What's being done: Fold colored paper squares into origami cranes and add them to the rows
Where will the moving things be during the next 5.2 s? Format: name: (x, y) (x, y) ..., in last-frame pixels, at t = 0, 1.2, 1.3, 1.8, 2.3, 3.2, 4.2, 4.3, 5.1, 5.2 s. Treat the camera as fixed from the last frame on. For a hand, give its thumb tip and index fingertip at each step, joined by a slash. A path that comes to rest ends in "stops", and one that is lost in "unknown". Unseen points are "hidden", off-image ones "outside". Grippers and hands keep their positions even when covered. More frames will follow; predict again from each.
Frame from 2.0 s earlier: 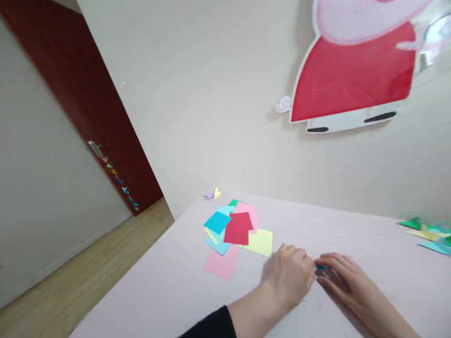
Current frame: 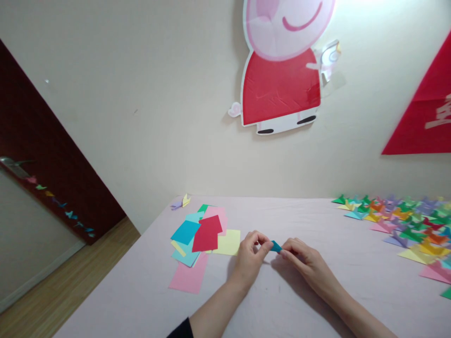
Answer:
blue folded origami paper: (276, 247) (277, 255) (278, 257) (278, 250) (280, 251) (282, 256) (286, 255) (286, 256) (282, 253) (283, 252)
left hand: (271, 242)/(269, 247) (274, 249)/(272, 252) (275, 251)/(274, 253) (269, 253)/(274, 250) (275, 255)/(276, 253) (272, 253)/(280, 254) (278, 251)/(281, 255) (280, 250)/(282, 255) (279, 245)/(279, 250) (280, 246)/(279, 250)
right hand: (281, 250)/(283, 261) (279, 255)/(281, 263) (280, 254)/(281, 261) (285, 249)/(283, 256) (281, 251)/(280, 253) (289, 250)/(289, 256) (299, 251)/(290, 254) (298, 249)/(291, 255) (286, 250)/(285, 250) (287, 250)/(286, 250)

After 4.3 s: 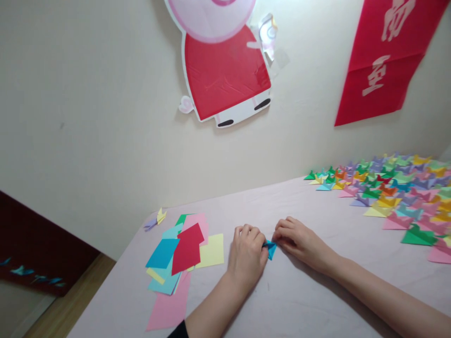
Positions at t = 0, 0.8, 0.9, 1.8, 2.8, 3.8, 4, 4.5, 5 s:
left hand: (264, 244)/(266, 249) (262, 239)/(263, 244) (263, 239)/(263, 244) (263, 238)/(264, 242) (267, 241)/(266, 239) (263, 231)/(266, 241) (258, 228)/(266, 239) (254, 239)/(259, 240) (261, 252)/(264, 248)
right hand: (279, 239)/(275, 246) (270, 242)/(269, 242) (271, 242)/(270, 242) (270, 241)/(269, 240) (270, 239)/(270, 241) (272, 254)/(270, 242) (267, 245)/(269, 241) (267, 239)/(263, 243) (273, 241)/(264, 243)

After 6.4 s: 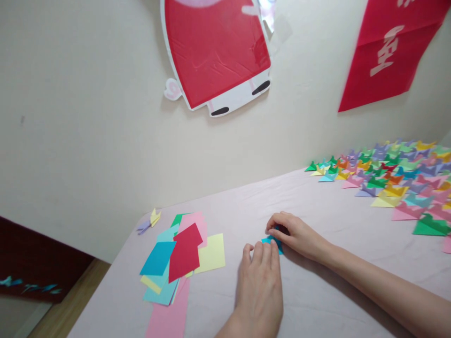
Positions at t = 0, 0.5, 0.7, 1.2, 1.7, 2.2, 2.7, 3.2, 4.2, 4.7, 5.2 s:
blue folded origami paper: (273, 243) (275, 242) (276, 242) (275, 241) (274, 242) (275, 242) (272, 244) (272, 241) (283, 262) (281, 267) (280, 265)
left hand: (273, 265)/(275, 241) (282, 262)/(275, 239) (284, 262)/(276, 240) (285, 262)/(277, 239) (285, 261)/(277, 241) (285, 261)/(276, 239) (279, 275)/(270, 253) (280, 268)/(275, 251) (278, 269)/(270, 241) (273, 273)/(283, 264) (277, 278)/(285, 263)
right hand: (270, 230)/(269, 236) (272, 225)/(268, 231) (272, 223)/(267, 229) (273, 230)/(271, 216) (274, 219)/(268, 211) (270, 230)/(267, 214) (273, 223)/(265, 213) (275, 235)/(264, 228) (273, 241)/(276, 245) (277, 244)/(272, 244) (286, 263)/(288, 272)

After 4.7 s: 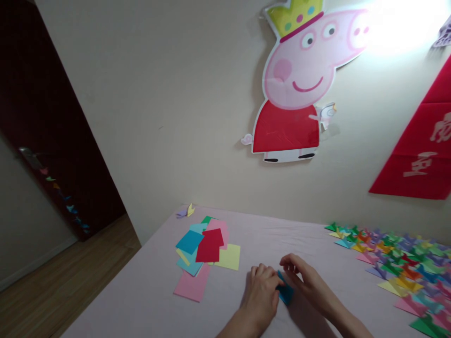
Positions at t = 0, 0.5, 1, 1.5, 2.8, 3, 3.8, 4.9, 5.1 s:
left hand: (276, 291)/(286, 289) (278, 296)/(287, 289) (283, 282)/(284, 285) (283, 281)/(283, 284) (284, 273)/(282, 282) (282, 271)/(282, 281) (283, 273)/(281, 282) (276, 299)/(289, 296) (277, 303)/(288, 301)
right hand: (285, 271)/(281, 270) (288, 289)/(287, 297) (294, 282)/(293, 289) (290, 283)/(288, 286) (289, 282)/(289, 286) (290, 283)/(288, 285) (285, 278)/(288, 284) stops

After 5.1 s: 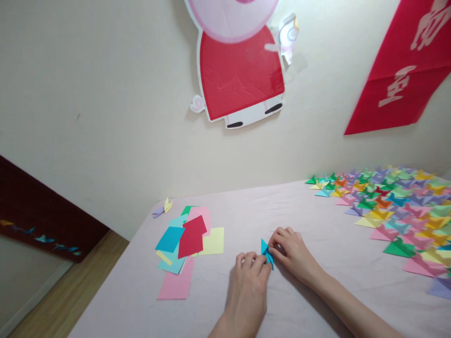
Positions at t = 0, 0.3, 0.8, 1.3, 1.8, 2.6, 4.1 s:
left hand: (263, 275)/(274, 268) (266, 279)/(277, 265) (271, 280)/(278, 262) (268, 281)/(276, 265) (267, 279)/(276, 263) (270, 282)/(277, 266) (262, 273)/(274, 269)

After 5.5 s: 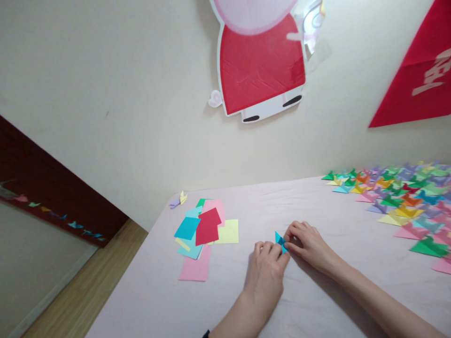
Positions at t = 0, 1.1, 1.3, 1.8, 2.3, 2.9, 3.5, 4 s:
blue folded origami paper: (280, 242) (281, 244) (280, 244) (283, 247) (285, 249) (286, 253) (289, 249) (288, 249)
left hand: (279, 261)/(289, 261) (278, 266)/(290, 262) (279, 268)/(294, 256) (282, 276)/(290, 265) (283, 277)/(285, 268) (282, 285)/(283, 265) (310, 288)/(288, 254) (310, 285)/(288, 252)
right hand: (286, 242)/(286, 244) (282, 239)/(283, 246) (281, 239)/(286, 247) (289, 242)/(288, 245) (288, 247)/(280, 251) (285, 246)/(282, 250) (285, 239)/(285, 247) (289, 235)/(286, 243)

